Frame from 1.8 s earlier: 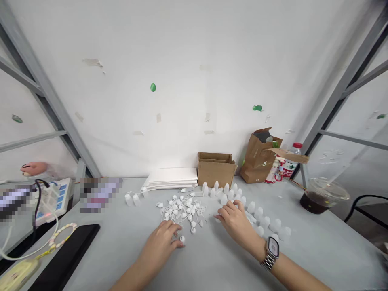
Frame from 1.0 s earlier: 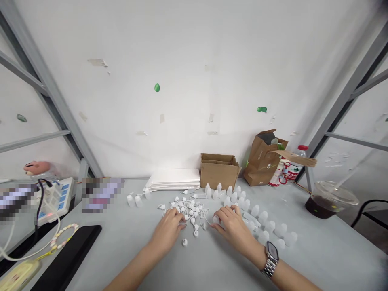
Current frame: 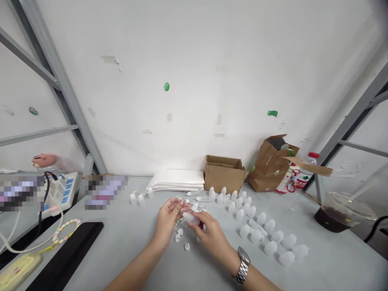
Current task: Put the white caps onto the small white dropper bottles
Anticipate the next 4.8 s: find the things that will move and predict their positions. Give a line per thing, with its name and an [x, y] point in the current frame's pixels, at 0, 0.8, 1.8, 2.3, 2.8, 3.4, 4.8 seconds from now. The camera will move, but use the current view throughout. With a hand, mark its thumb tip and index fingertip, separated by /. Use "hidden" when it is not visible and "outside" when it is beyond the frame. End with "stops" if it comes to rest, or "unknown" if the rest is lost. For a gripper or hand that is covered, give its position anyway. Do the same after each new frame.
tiny white dropper tip: [182, 207] [190, 208] stops
left hand: [183, 200]/[181, 201] [190, 206]/[192, 205] [189, 207]/[195, 206] [192, 209]/[197, 207] [191, 206]/[196, 207] [192, 210]/[198, 207] [193, 210]/[197, 208]
right hand: [191, 223]/[188, 216] [195, 221]/[194, 215] [198, 221]/[194, 213] [200, 220]/[195, 214] [195, 223]/[196, 215] stops

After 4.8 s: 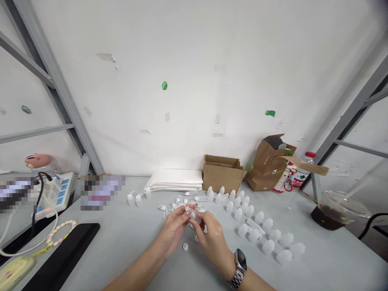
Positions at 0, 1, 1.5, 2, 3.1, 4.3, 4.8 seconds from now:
left hand: [191, 211]/[195, 208] [189, 207]/[195, 207] [189, 209]/[195, 207] [190, 212]/[195, 209] [189, 210]/[198, 211] [186, 204]/[195, 206] [190, 208]/[196, 207]
right hand: [194, 221]/[192, 217] [190, 221]/[191, 221] [194, 221]/[194, 227] [194, 223]/[193, 222] [191, 218]/[192, 224] [194, 213]/[191, 224] [194, 218]/[192, 234]

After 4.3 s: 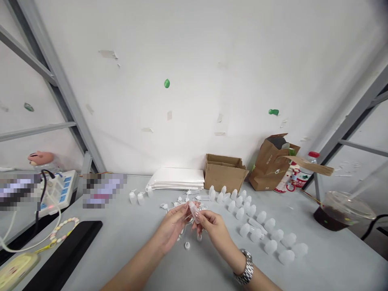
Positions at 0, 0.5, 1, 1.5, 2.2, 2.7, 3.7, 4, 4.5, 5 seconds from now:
small translucent white dropper bottle: [194, 210] [193, 219] [192, 214] [194, 213] stops
right hand: [196, 212]/[193, 223] [196, 217]/[195, 233] [193, 218]/[190, 220] [195, 215]/[192, 227] [194, 215]/[190, 219] [199, 213]/[190, 225] [195, 215]/[192, 228] [192, 216]/[192, 229] [194, 217]/[194, 233] [198, 214]/[191, 227]

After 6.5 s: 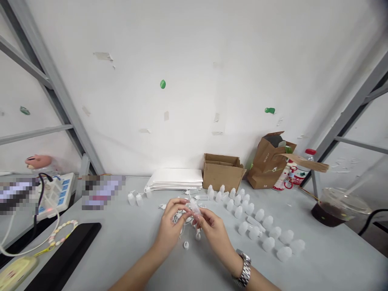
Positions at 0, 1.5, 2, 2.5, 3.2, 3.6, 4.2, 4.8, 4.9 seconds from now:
small translucent white dropper bottle: [195, 209] [193, 208] [190, 215] [191, 213] [192, 215] [193, 216] [191, 210] [193, 215] [193, 215]
left hand: [188, 210]/[189, 213] [187, 200]/[196, 203] [188, 203]/[194, 207] [190, 208]/[196, 205] [189, 206]/[194, 206] [190, 208]/[194, 205] [192, 210]/[194, 200] [195, 214]/[198, 204] [196, 214]/[199, 208]
right hand: [195, 214]/[190, 215] [196, 211]/[193, 223] [189, 221]/[189, 225] [190, 218]/[190, 226] [190, 217]/[190, 223] [193, 222]/[190, 217] [191, 216]/[189, 219] [204, 210]/[199, 210] [203, 210]/[199, 210]

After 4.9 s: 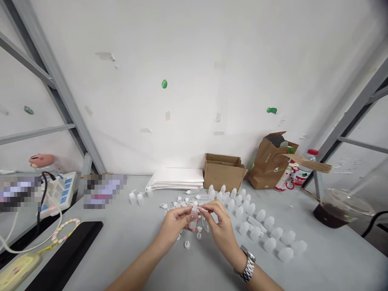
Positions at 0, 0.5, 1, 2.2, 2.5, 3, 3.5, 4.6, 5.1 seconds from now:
small translucent white dropper bottle: [194, 214] [199, 213] [195, 206] [192, 216] [193, 217] [193, 214] [194, 217] [196, 212] [195, 216]
left hand: [197, 214]/[200, 207] [199, 218]/[199, 213] [192, 208]/[193, 202] [190, 207]/[195, 204] [188, 209]/[194, 205] [187, 205]/[194, 202] [196, 214]/[200, 208] [188, 211]/[187, 207] [188, 210]/[187, 208]
right hand: [204, 210]/[200, 210] [201, 214]/[200, 212] [203, 209]/[203, 209] [192, 219]/[191, 224] [193, 219]/[194, 227] [199, 212]/[192, 227] [189, 227]/[190, 229] [195, 216]/[193, 219] [193, 217]/[193, 225]

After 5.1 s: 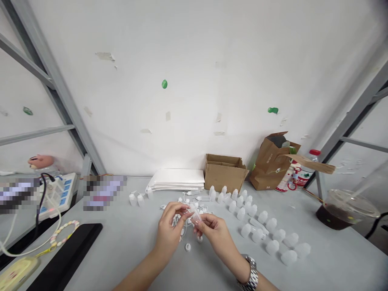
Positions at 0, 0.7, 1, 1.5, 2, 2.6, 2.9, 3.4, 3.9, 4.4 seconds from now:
small translucent white dropper bottle: [196, 218] [195, 219] [196, 216] [193, 217] [192, 216] [202, 203] [203, 202] [202, 203] [202, 203] [202, 207]
tiny white dropper tip: [190, 211] [191, 211] [188, 211] [188, 209] [185, 207] [182, 205] hidden hidden hidden hidden
tiny white dropper tip: hidden hidden hidden hidden hidden hidden hidden hidden [188, 218] [186, 208]
left hand: [189, 211]/[188, 209] [189, 213]/[189, 212] [187, 213]/[185, 211] [189, 206]/[196, 207] [188, 203]/[197, 207] [185, 208]/[183, 203] [180, 225]/[180, 222] [189, 232]/[188, 227] [188, 219]/[188, 218] [188, 211]/[186, 213]
right hand: [194, 219]/[194, 228] [192, 220]/[193, 230] [195, 217]/[192, 227] [194, 221]/[189, 233] [199, 216]/[189, 228] [206, 207]/[200, 215] [207, 205]/[202, 213] [205, 207]/[201, 217] [203, 208]/[199, 213] [201, 212]/[201, 210]

